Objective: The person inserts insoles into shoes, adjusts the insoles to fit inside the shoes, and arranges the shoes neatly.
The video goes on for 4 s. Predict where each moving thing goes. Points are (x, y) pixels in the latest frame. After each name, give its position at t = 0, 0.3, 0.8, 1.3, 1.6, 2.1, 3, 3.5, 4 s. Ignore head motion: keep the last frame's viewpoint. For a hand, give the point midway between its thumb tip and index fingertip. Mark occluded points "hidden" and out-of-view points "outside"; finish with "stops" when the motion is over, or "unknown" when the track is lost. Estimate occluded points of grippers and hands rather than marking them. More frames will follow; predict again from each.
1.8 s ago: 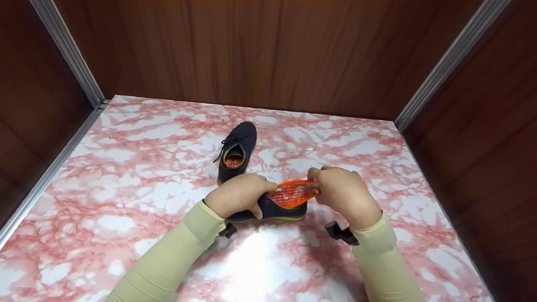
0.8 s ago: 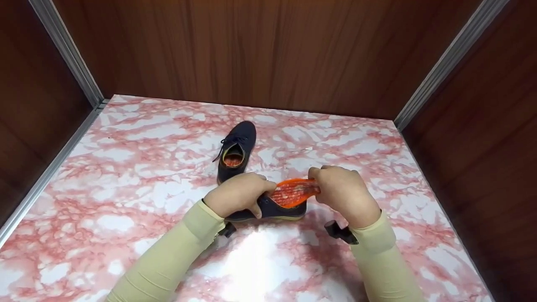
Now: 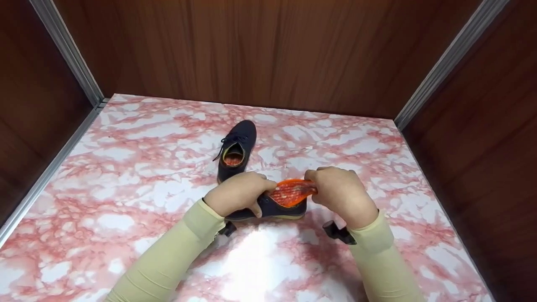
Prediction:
right hand: (317, 189) (315, 187) (307, 189) (309, 187) (306, 188) (306, 190) (312, 189) stops

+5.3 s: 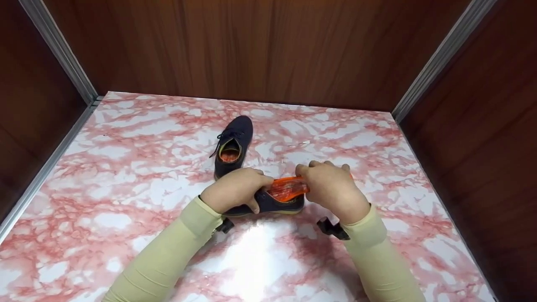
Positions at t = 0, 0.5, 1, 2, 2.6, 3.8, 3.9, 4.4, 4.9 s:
orange gel insole: (298, 187) (291, 189) (287, 190) (294, 189) (291, 190) (293, 189) stops
right hand: (308, 184) (298, 183) (294, 185) (307, 191) (302, 189) (305, 190) stops

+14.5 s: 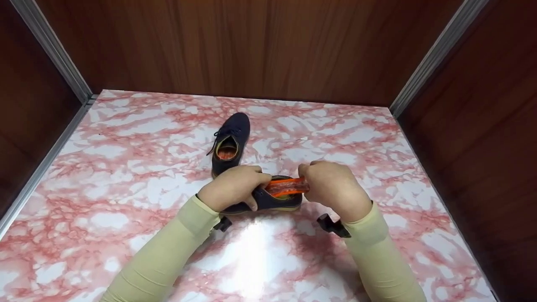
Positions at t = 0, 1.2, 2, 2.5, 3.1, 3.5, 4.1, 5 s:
orange gel insole: (292, 186) (290, 186) (289, 186) (289, 187) (280, 190) stops
right hand: (311, 185) (305, 185) (306, 184) (304, 183) (286, 185) (283, 190) stops

